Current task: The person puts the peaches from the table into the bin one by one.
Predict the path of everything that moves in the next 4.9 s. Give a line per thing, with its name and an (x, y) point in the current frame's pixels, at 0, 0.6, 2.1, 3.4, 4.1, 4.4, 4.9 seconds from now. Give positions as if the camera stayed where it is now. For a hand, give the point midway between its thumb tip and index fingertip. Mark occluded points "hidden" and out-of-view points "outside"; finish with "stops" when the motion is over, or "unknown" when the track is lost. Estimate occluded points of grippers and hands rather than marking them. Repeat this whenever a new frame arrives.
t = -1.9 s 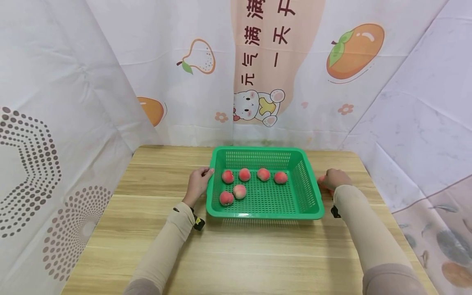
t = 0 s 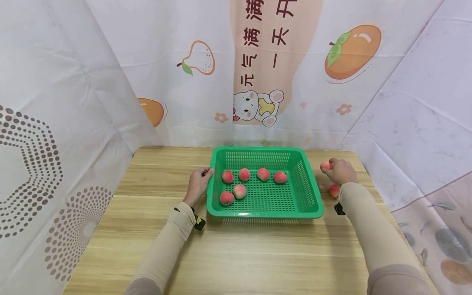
pink and yellow peach: (326, 166) (325, 165) (316, 157) (304, 152) (295, 155) (291, 156) (286, 161)
right hand: (332, 165) (331, 163) (321, 156) (310, 152) (301, 155) (296, 156) (290, 162)

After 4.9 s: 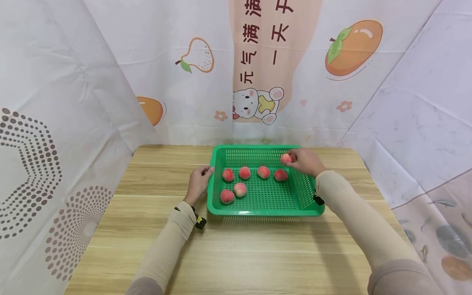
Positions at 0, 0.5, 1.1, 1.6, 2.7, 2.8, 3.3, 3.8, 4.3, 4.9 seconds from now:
pink and yellow peach: (286, 159) (281, 167) (280, 175) (275, 179) (271, 187) (271, 187) (273, 187) stops
right hand: (290, 160) (286, 167) (284, 175) (279, 180) (275, 188) (275, 189) (275, 188) (277, 184) (282, 180) (288, 166)

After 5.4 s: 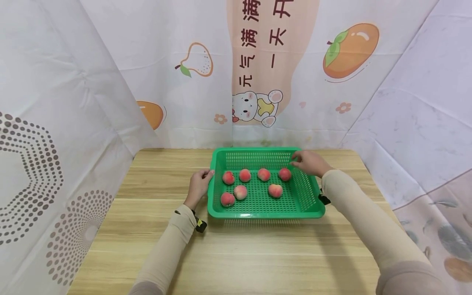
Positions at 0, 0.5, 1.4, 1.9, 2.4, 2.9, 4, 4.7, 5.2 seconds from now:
right hand: (296, 163) (305, 160) (321, 158) (332, 161) (336, 171) (339, 183) (341, 191) (338, 188) (337, 188)

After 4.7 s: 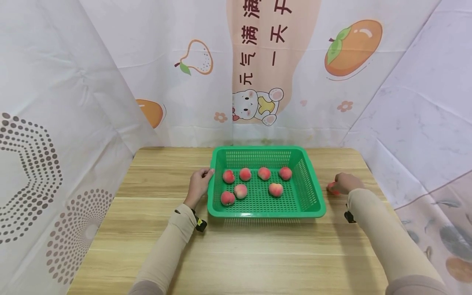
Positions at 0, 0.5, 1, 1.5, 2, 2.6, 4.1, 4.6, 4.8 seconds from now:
reddish pink peach: (334, 188) (333, 188) (333, 188) (334, 188) (333, 188) (334, 188) (331, 179) (331, 174) (329, 172)
right hand: (339, 186) (338, 187) (340, 187) (340, 187) (340, 187) (341, 187) (337, 177) (337, 172) (335, 169)

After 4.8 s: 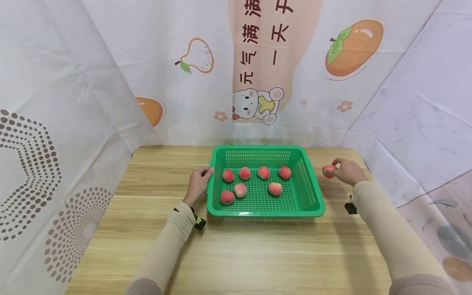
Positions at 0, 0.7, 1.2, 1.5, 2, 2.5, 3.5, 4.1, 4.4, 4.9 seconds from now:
reddish pink peach: (329, 171) (329, 166) (328, 163) (326, 162) (323, 160) (319, 157) (311, 157) (304, 159) (299, 160) (293, 168)
right hand: (334, 169) (334, 164) (333, 161) (332, 160) (328, 158) (324, 156) (316, 156) (309, 158) (303, 161) (295, 168)

